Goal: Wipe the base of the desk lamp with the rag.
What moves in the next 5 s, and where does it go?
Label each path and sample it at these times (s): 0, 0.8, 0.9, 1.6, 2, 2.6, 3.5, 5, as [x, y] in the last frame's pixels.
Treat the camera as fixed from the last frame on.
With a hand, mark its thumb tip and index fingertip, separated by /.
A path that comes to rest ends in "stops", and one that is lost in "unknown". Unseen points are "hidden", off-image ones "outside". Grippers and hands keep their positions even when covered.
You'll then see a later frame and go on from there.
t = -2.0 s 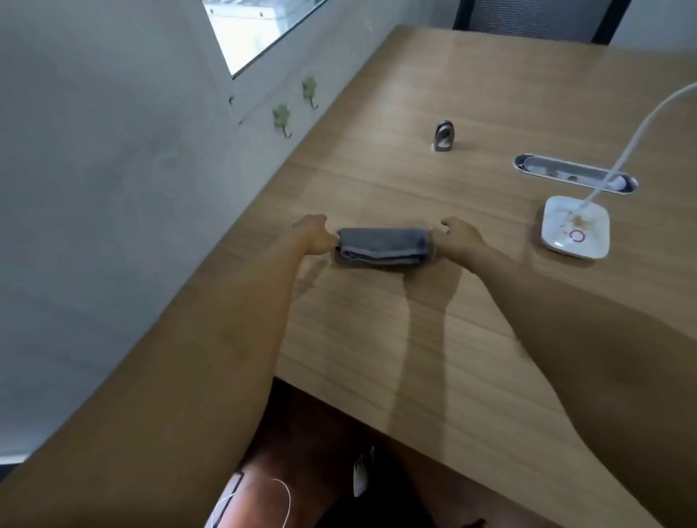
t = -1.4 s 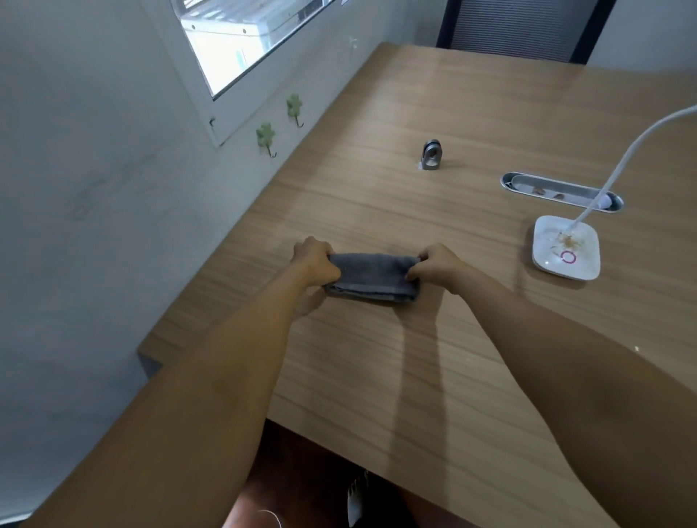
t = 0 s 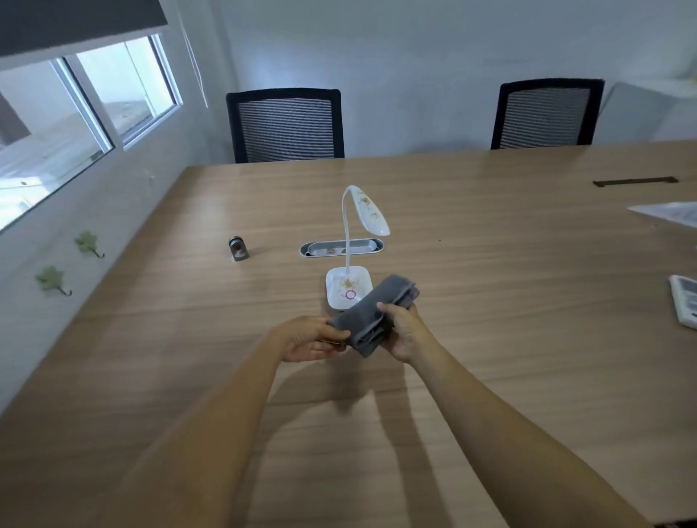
folded gray rag: [374, 314] [402, 194] [392, 181] [406, 188] [380, 197] [361, 195] [412, 236] [419, 272]
left hand: [350, 336]/[350, 331] [352, 324]/[340, 292] [352, 324]/[340, 292] [352, 321]/[342, 291] [352, 321]/[342, 293] [352, 319]/[342, 292] [353, 318]/[344, 291] [349, 312]/[342, 289]
right hand: [374, 307]/[383, 295] [413, 194]/[398, 168] [404, 182]/[386, 157] [421, 185]/[403, 163] [395, 197]/[376, 185] [389, 195]/[363, 181] [428, 233]/[415, 211] [422, 256]/[418, 256]

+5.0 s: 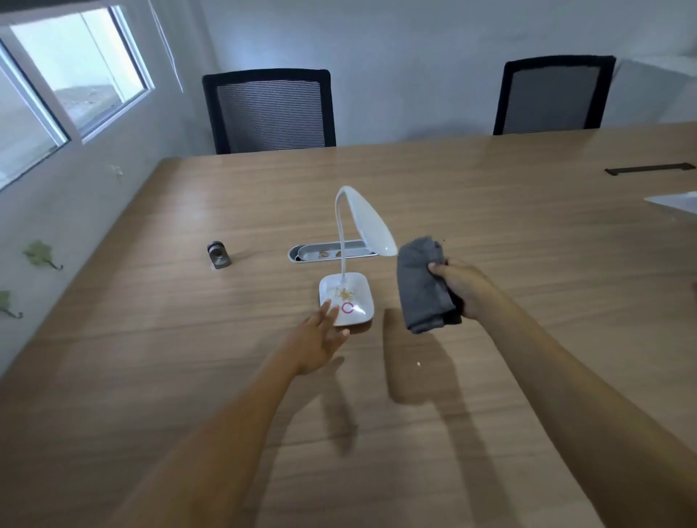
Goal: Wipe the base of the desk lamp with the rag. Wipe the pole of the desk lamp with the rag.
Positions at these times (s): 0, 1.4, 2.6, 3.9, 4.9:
folded gray rag: [425, 285] [365, 305] [343, 310] [343, 308] [345, 304]
left hand: [345, 332]/[336, 302] [331, 342]/[325, 310] [332, 342]/[325, 310] [338, 231]/[336, 231] [337, 233]/[335, 231]
right hand: [428, 267]/[422, 266] [369, 288]/[365, 287] [358, 310]/[340, 304] [358, 313]/[341, 308] [343, 309]/[330, 295]

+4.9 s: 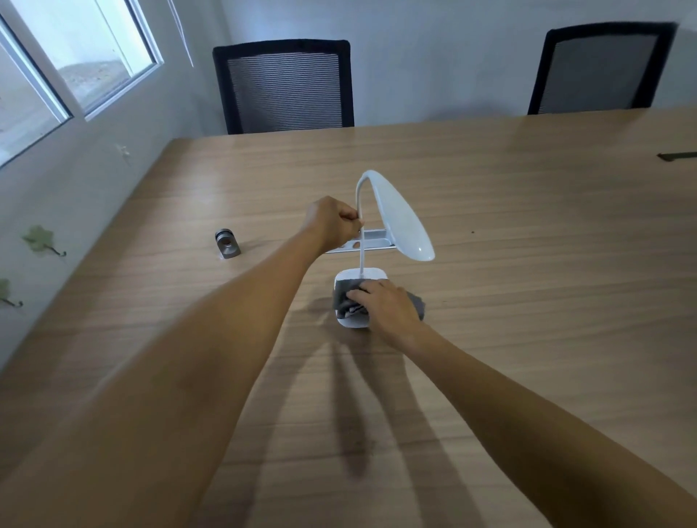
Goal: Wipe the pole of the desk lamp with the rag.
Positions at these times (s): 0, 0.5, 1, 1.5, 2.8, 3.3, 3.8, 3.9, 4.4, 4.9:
folded gray rag: [365, 303] [359, 304] [353, 327] [357, 321] [364, 310] [378, 298] [404, 301] [425, 299] [375, 298] [339, 297]
left hand: [358, 223]/[356, 221] [356, 225]/[355, 222] [357, 228]/[356, 223] [355, 194]/[367, 211] [359, 195]/[367, 211] [358, 195]/[367, 212] [361, 192]/[368, 211] [361, 193]/[368, 212] stops
right hand: [362, 309]/[348, 292] [344, 307]/[333, 302] [347, 327]/[323, 319] [360, 324]/[340, 307] [375, 318]/[352, 312] [385, 292]/[384, 288] [412, 285]/[410, 290] [428, 275]/[424, 280] [381, 280]/[379, 273] [330, 307]/[334, 300]

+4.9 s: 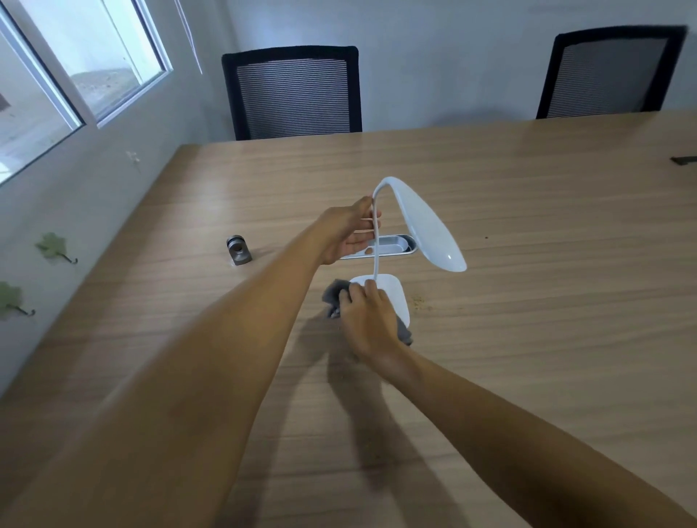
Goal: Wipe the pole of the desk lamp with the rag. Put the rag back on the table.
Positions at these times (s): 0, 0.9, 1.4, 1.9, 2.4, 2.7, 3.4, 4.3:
folded gray rag: [354, 305] [360, 341] [416, 327] [429, 326] [395, 341] [330, 366] [143, 463] [142, 465]
left hand: [372, 200]/[383, 218] [371, 196]/[381, 216] [375, 195]/[384, 216] [352, 213]/[361, 226] [372, 360]/[373, 344] [311, 382]/[310, 379] [129, 483]/[115, 492] [324, 383]/[305, 352]
right hand: [345, 315]/[349, 308] [372, 336]/[348, 333] [409, 308]/[379, 308] [440, 306]/[414, 304] [407, 329]/[403, 311] [348, 351]/[342, 338] [190, 427]/[172, 432] [475, 379]/[475, 358]

